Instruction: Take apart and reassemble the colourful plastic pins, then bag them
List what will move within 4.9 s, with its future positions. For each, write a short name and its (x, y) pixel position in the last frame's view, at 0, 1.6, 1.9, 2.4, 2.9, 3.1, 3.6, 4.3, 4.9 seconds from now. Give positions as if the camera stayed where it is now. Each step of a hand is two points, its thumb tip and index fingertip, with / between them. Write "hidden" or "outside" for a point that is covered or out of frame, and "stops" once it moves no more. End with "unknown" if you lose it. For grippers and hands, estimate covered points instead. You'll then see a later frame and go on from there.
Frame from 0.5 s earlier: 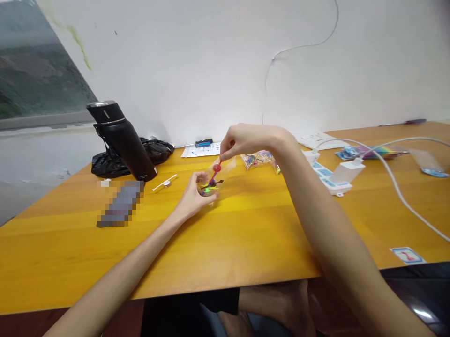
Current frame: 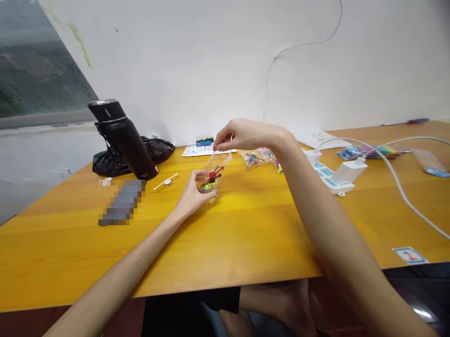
clear plastic bag of colourful pins: (212, 175) (194, 167) (201, 173) (204, 175) (203, 176) (203, 178) (200, 176) (205, 177) (215, 171)
red plastic pin: (212, 174) (193, 169) (197, 175) (200, 176) (200, 179) (201, 179) hidden hidden (210, 173)
white plastic pin: (167, 182) (176, 173) (211, 134) (225, 153) (214, 158) (205, 164) (196, 177) (201, 180) (215, 175)
left hand: (217, 190)/(208, 176) (211, 177)/(202, 165) (213, 181)/(203, 170) (211, 187)/(202, 172) (210, 186)/(204, 174) (210, 186)/(204, 174) (211, 183)/(202, 173) (217, 182)/(201, 178) (220, 184)/(217, 174)
right hand: (219, 152)/(216, 153) (194, 170)/(189, 170) (218, 129)/(214, 128) (238, 130)/(235, 133) (223, 150)/(219, 154) (215, 157)/(209, 160) (209, 164)/(203, 169) (208, 167)/(210, 171) (223, 149)/(222, 155)

